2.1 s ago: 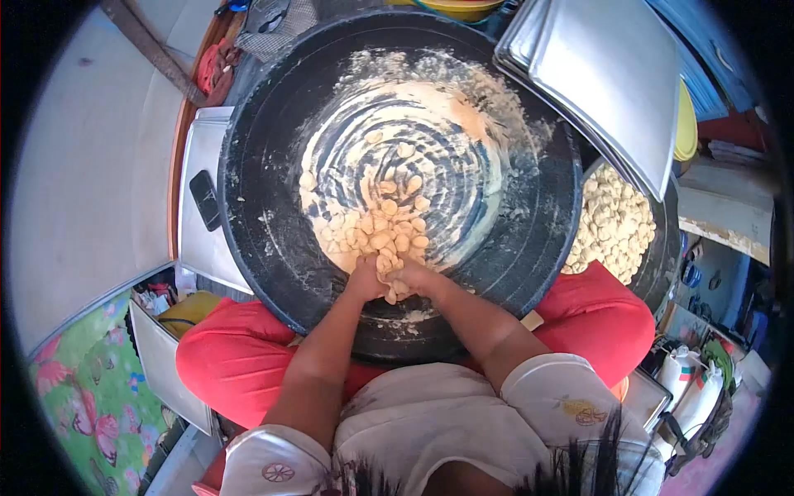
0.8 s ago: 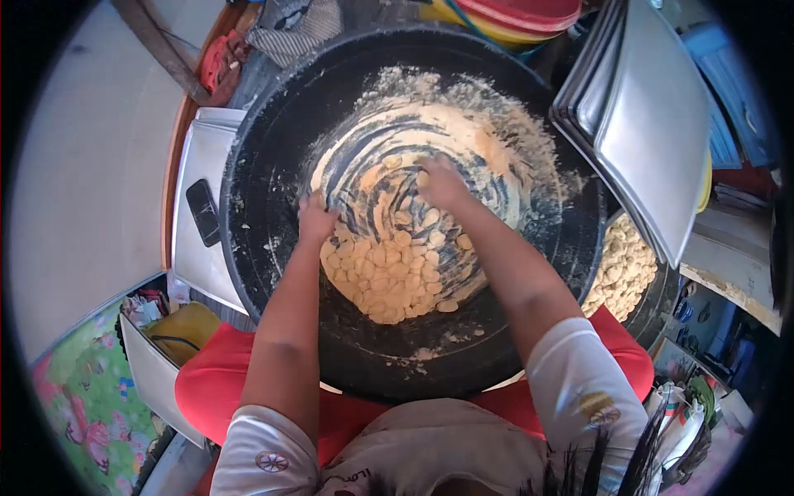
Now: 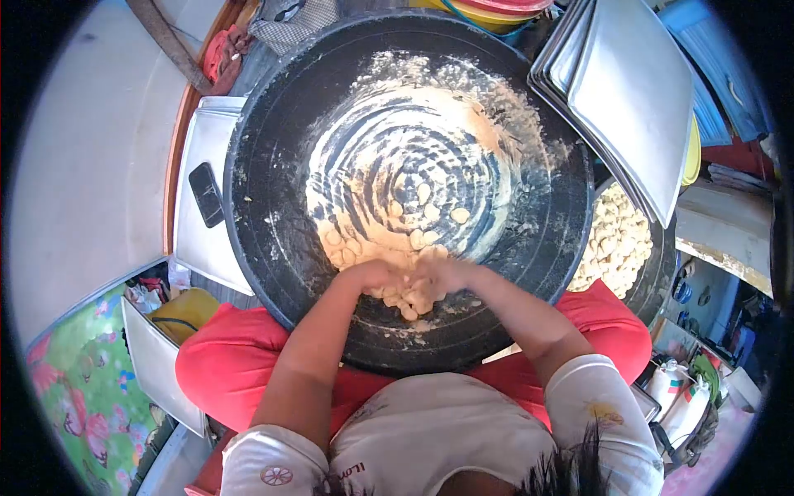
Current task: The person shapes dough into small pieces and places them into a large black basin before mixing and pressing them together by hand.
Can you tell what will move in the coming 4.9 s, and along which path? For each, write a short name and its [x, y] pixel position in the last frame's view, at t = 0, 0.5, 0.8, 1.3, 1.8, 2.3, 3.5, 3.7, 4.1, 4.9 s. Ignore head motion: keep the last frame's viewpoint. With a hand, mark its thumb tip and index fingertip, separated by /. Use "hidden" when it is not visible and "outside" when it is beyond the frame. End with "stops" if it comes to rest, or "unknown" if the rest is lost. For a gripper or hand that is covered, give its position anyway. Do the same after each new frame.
handful of dough pieces: [407, 288] [390, 271] [398, 279] [397, 291] [416, 298] [644, 273] hidden hidden hidden hidden
handful of dough pieces: hidden hidden hidden hidden hidden [431, 294] [407, 276] [405, 277] [403, 271] [434, 342]
left hand: [403, 278]/[394, 280] [372, 250]/[353, 243] [403, 275]/[385, 266] [397, 285]/[379, 267] [408, 302]/[404, 265] [627, 290]/[624, 253] [396, 303]/[400, 263] [392, 304]/[390, 262] [391, 298]/[389, 261] [395, 316]/[403, 298]
right hand: [420, 290]/[417, 274] [398, 271]/[420, 255] [414, 259]/[420, 264] [396, 276]/[401, 270] [410, 289]/[405, 273] [658, 259]/[648, 250] [419, 296]/[414, 262] [417, 303]/[419, 264] [404, 296]/[408, 255] [463, 303]/[446, 293]

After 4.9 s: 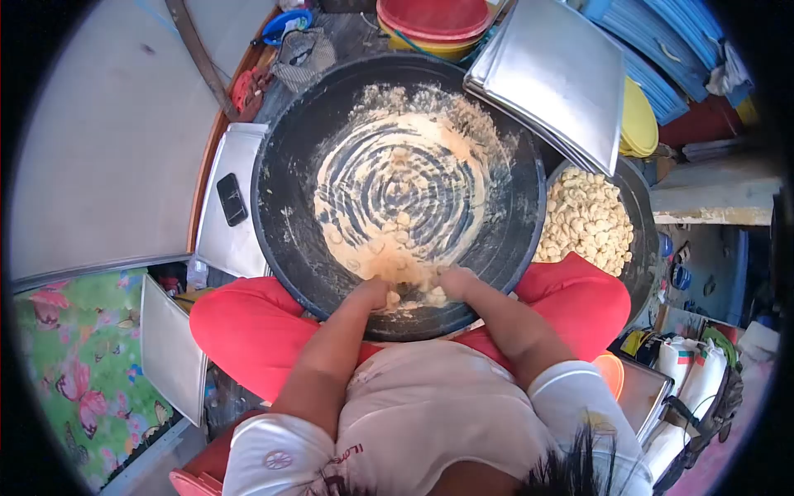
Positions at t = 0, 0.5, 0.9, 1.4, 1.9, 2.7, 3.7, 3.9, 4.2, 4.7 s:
handful of dough pieces: [413, 293] [594, 235] hidden hidden hidden hidden hidden hidden hidden hidden
handful of dough pieces: hidden hidden hidden [395, 249] [395, 253] [422, 249] [572, 232] hidden hidden hidden
handful of dough pieces: hidden hidden hidden hidden hidden hidden hidden hidden [434, 214] [398, 261]
left hand: [386, 292]/[393, 278] [571, 254]/[574, 228] [405, 244]/[399, 238] [339, 240]/[335, 226] [378, 260]/[380, 249] [379, 259]/[384, 251] [545, 266]/[548, 242] [414, 252]/[416, 238] [348, 262]/[344, 251] [357, 239]/[351, 236]
right hand: [445, 278]/[430, 271] [591, 239]/[587, 214] [503, 226]/[494, 202] [401, 151]/[398, 128] [398, 265]/[396, 249] [428, 257]/[422, 245] [597, 236]/[592, 217] [526, 232]/[513, 208] [428, 232]/[436, 205] [395, 282]/[386, 267]

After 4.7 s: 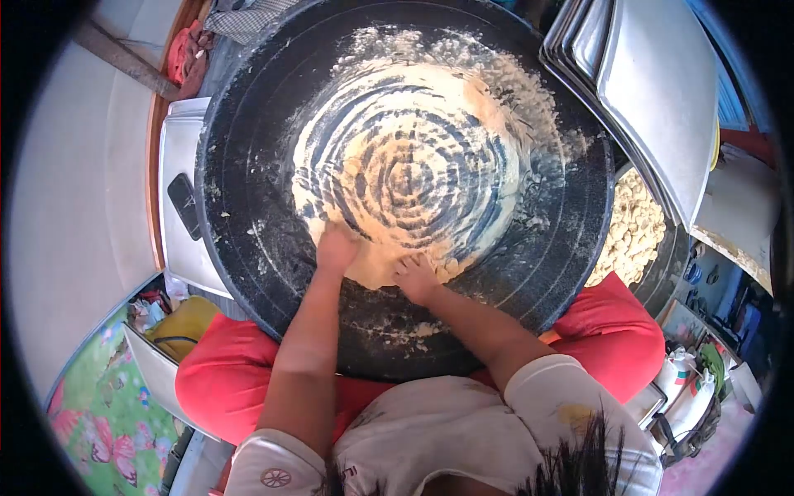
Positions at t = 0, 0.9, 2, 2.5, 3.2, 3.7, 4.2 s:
handful of dough pieces: [407, 264] [456, 230] [680, 313] hidden hidden hidden hidden
left hand: [354, 242]/[347, 235] [388, 206]/[393, 184] [618, 367]/[637, 329] [377, 346]/[371, 304] [359, 341]/[355, 299] [349, 354]/[351, 328] [391, 348]/[400, 325]
right hand: [405, 291]/[393, 272] [467, 249]/[458, 237] [679, 317]/[694, 303] [460, 271]/[463, 249] [479, 293]/[477, 279] [596, 300]/[599, 286] [565, 426]/[584, 419]

